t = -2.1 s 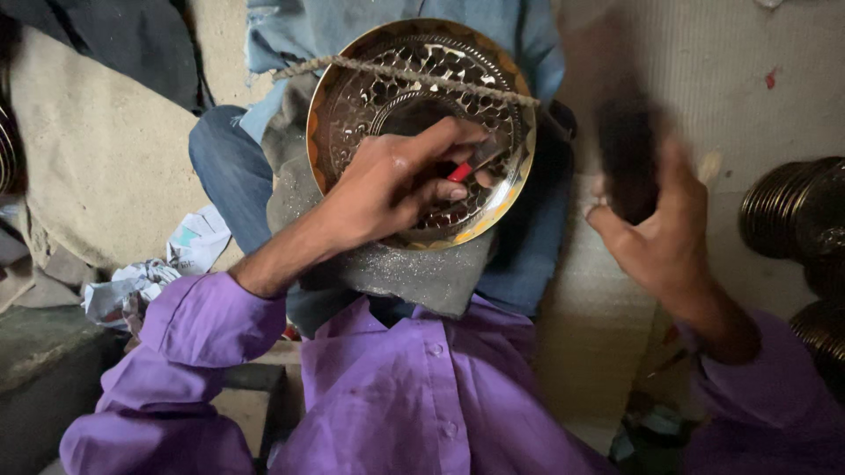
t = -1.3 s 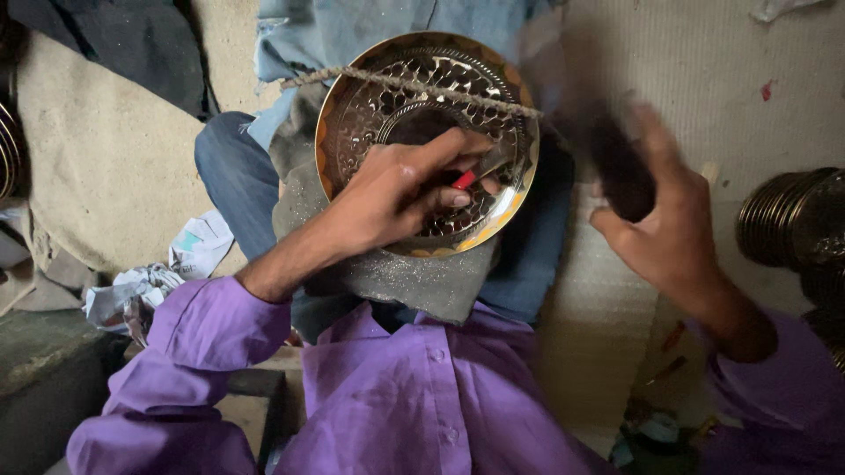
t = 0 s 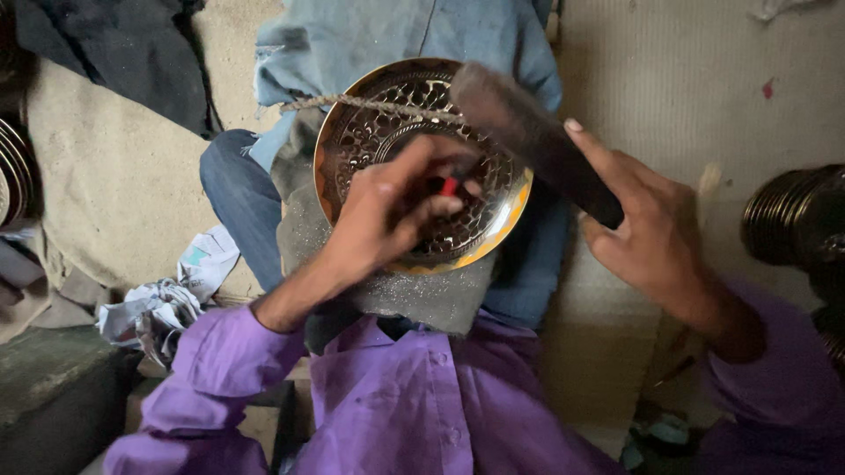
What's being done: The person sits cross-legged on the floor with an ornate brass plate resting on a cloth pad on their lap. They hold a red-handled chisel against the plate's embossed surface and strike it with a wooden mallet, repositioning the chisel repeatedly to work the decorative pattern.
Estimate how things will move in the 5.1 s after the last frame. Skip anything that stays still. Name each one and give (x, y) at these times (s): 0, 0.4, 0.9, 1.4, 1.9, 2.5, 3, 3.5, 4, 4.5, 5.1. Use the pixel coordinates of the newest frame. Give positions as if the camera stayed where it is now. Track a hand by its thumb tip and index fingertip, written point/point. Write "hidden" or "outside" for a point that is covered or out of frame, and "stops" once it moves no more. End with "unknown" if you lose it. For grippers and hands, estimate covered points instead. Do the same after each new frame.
red-handled chisel: (453, 182) (423, 189) (419, 199) (434, 205) (432, 206) (433, 206) (437, 204) (438, 204) (435, 201) (437, 214) (438, 211)
dark wooden mallet: (541, 145) (602, 200) (569, 138) (555, 117) (498, 165) (509, 165) (570, 114) (515, 163) (622, 122) (523, 170) (530, 168)
left hand: (448, 197)/(463, 147) (442, 211)/(423, 154) (433, 219)/(418, 170) (441, 223)/(438, 176) (439, 222)/(432, 173) (441, 224)/(433, 175) (443, 223)/(438, 172) (442, 222)/(440, 171) (444, 217)/(439, 169) (446, 235)/(441, 183) (447, 230)/(437, 183)
right hand: (597, 215)/(587, 137) (531, 236)/(567, 219) (567, 221)/(611, 144) (583, 196)/(636, 96) (588, 229)/(542, 147) (577, 222)/(536, 136) (574, 216)/(559, 109) (595, 217)/(564, 124) (595, 192)/(605, 95) (609, 218)/(571, 145) (595, 219)/(595, 142)

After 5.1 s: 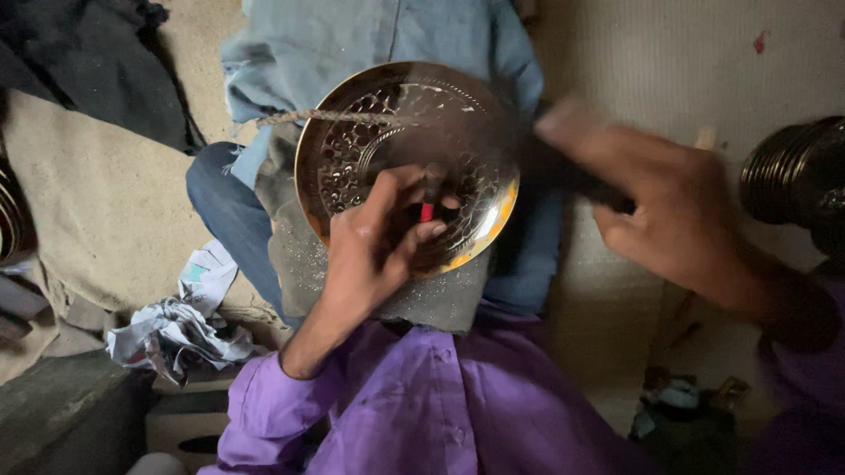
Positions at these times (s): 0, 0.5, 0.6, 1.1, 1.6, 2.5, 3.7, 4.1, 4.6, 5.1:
dark wooden mallet: (518, 152) (541, 136) (540, 140) (528, 140) (557, 108) (514, 134) (575, 150) (568, 159) (587, 134) (550, 158)
left hand: (439, 224)/(424, 178) (439, 223)/(428, 171) (439, 224)/(428, 172) (438, 224)/(427, 171) (435, 223)/(431, 169) (433, 213)/(424, 155) (437, 226)/(447, 167) stops
right hand: (589, 197)/(582, 120) (595, 204)/(569, 109) (590, 208)/(582, 98) (590, 202)/(557, 113) (587, 202)/(566, 101) (592, 198)/(568, 111) (571, 228)/(594, 141) (580, 228)/(595, 142) (583, 223)/(596, 168) (591, 216)/(580, 135)

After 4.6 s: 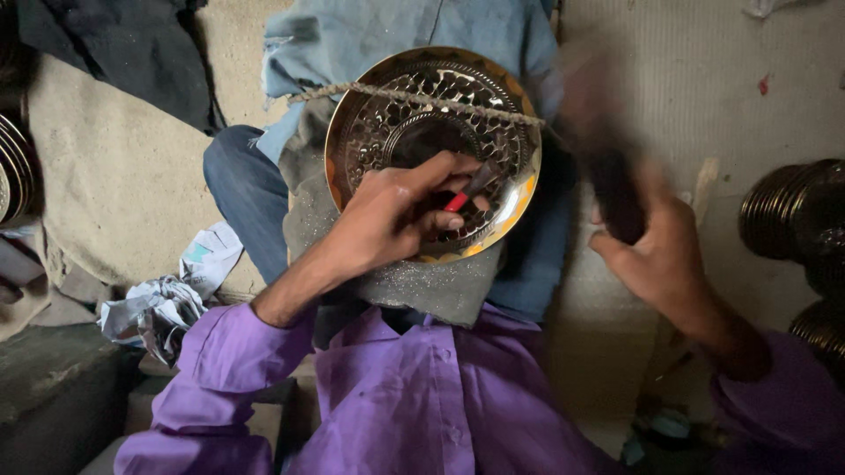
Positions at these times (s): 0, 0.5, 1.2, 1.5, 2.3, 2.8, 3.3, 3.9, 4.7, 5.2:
red-handled chisel: (462, 197) (462, 193) (463, 192) (458, 185) (195, 28) (242, 53) (239, 53) (194, 64) (462, 159) (454, 266)
dark wooden mallet: (602, 152) (566, 171) (623, 141) (714, 110) (610, 163) (587, 171) (584, 168) (591, 171) (663, 215) (641, 210)
left hand: (454, 219)/(475, 166) (447, 215)/(476, 162) (455, 214)/(476, 162) (455, 209)/(469, 157) (204, 37)/outside (234, 61)/(251, 14) (235, 55)/(241, 3) (205, 64)/(191, 21) (467, 188)/(469, 122) (449, 308)/(465, 232)
right hand: (592, 237)/(609, 184) (600, 231)/(598, 149) (597, 224)/(635, 120) (619, 187)/(670, 147) (552, 207)/(569, 191) (534, 209)/(551, 171) (527, 201)/(546, 165) (531, 204)/(552, 175) (568, 241)/(593, 223) (558, 244)/(580, 223)

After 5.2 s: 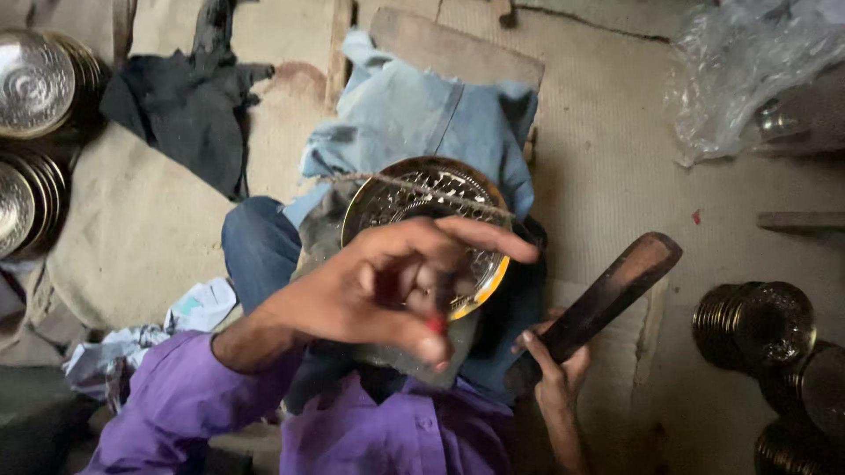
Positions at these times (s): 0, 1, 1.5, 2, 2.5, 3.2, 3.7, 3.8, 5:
red-handled chisel: (438, 314) (458, 269) (462, 272) (463, 273) (465, 273) (462, 269) stops
dark wooden mallet: (597, 309) (602, 279) (609, 237) (625, 222) (579, 230) (615, 215) (539, 247) (540, 240) (533, 242)
left hand: (432, 346)/(449, 290) (460, 292)/(463, 241) (460, 295)/(469, 245) (464, 297)/(474, 247) (462, 296)/(474, 243) (463, 290)/(466, 239) stops
right hand: (528, 333)/(547, 316) (544, 323)/(568, 312) (565, 302)/(603, 255) (577, 284)/(625, 227) (568, 299)/(585, 212) (567, 279)/(588, 243) (573, 298)/(554, 231) (570, 298)/(571, 215) (577, 298)/(560, 221)

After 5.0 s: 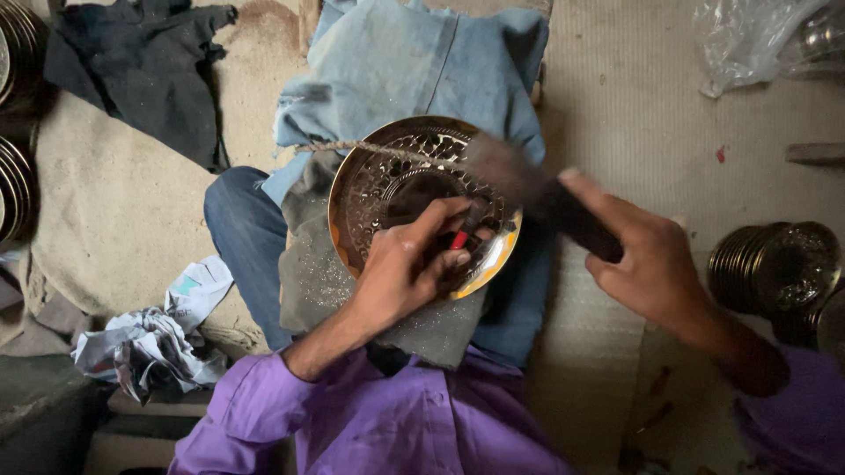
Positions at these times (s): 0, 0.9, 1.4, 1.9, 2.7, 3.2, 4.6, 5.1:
red-handled chisel: (462, 236) (433, 238) (437, 239) (434, 238) (433, 239) (435, 237) (498, 247) (496, 267)
dark wooden mallet: (545, 197) (530, 184) (531, 176) (499, 195) (530, 172) (512, 192) (621, 284) (664, 347)
left hand: (463, 255)/(465, 200) (442, 257)/(432, 209) (442, 256)/(430, 211) (443, 251)/(428, 208) (437, 249)/(427, 207) (439, 249)/(432, 204) (487, 264)/(530, 222) (476, 277)/(535, 259)
right hand: (594, 255)/(577, 172) (571, 237)/(563, 160) (566, 227)/(549, 153) (580, 248)/(525, 176) (575, 236)/(551, 143) (587, 241)/(551, 166) (537, 315)/(555, 314) (579, 352)/(635, 337)

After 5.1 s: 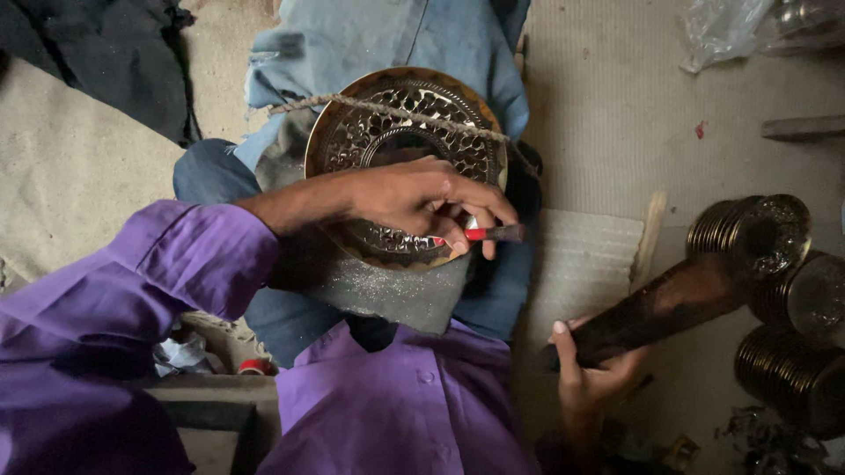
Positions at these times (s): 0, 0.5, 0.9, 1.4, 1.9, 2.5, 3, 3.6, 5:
red-handled chisel: (481, 235) (481, 238) (482, 237) (480, 238) (478, 237) (477, 237) (479, 234) (466, 240) (464, 250)
dark wooden mallet: (647, 314) (628, 326) (611, 273) (601, 268) (588, 270) (567, 267) (697, 307) (579, 279) (588, 306)
left hand: (460, 246)/(519, 225) (466, 258)/(517, 230) (467, 259)/(519, 228) (466, 259)/(517, 230) (465, 257)/(515, 230) (466, 256)/(513, 231) (463, 251)/(513, 225) (447, 262)/(503, 241) (445, 261)/(502, 251)
right hand: (564, 323)/(619, 306) (569, 323)/(609, 309) (563, 318)/(600, 277) (563, 311)/(598, 278) (572, 310)/(605, 271) (572, 310)/(611, 266) (588, 299)/(650, 279) (512, 302)/(551, 291) (540, 309)/(573, 297)

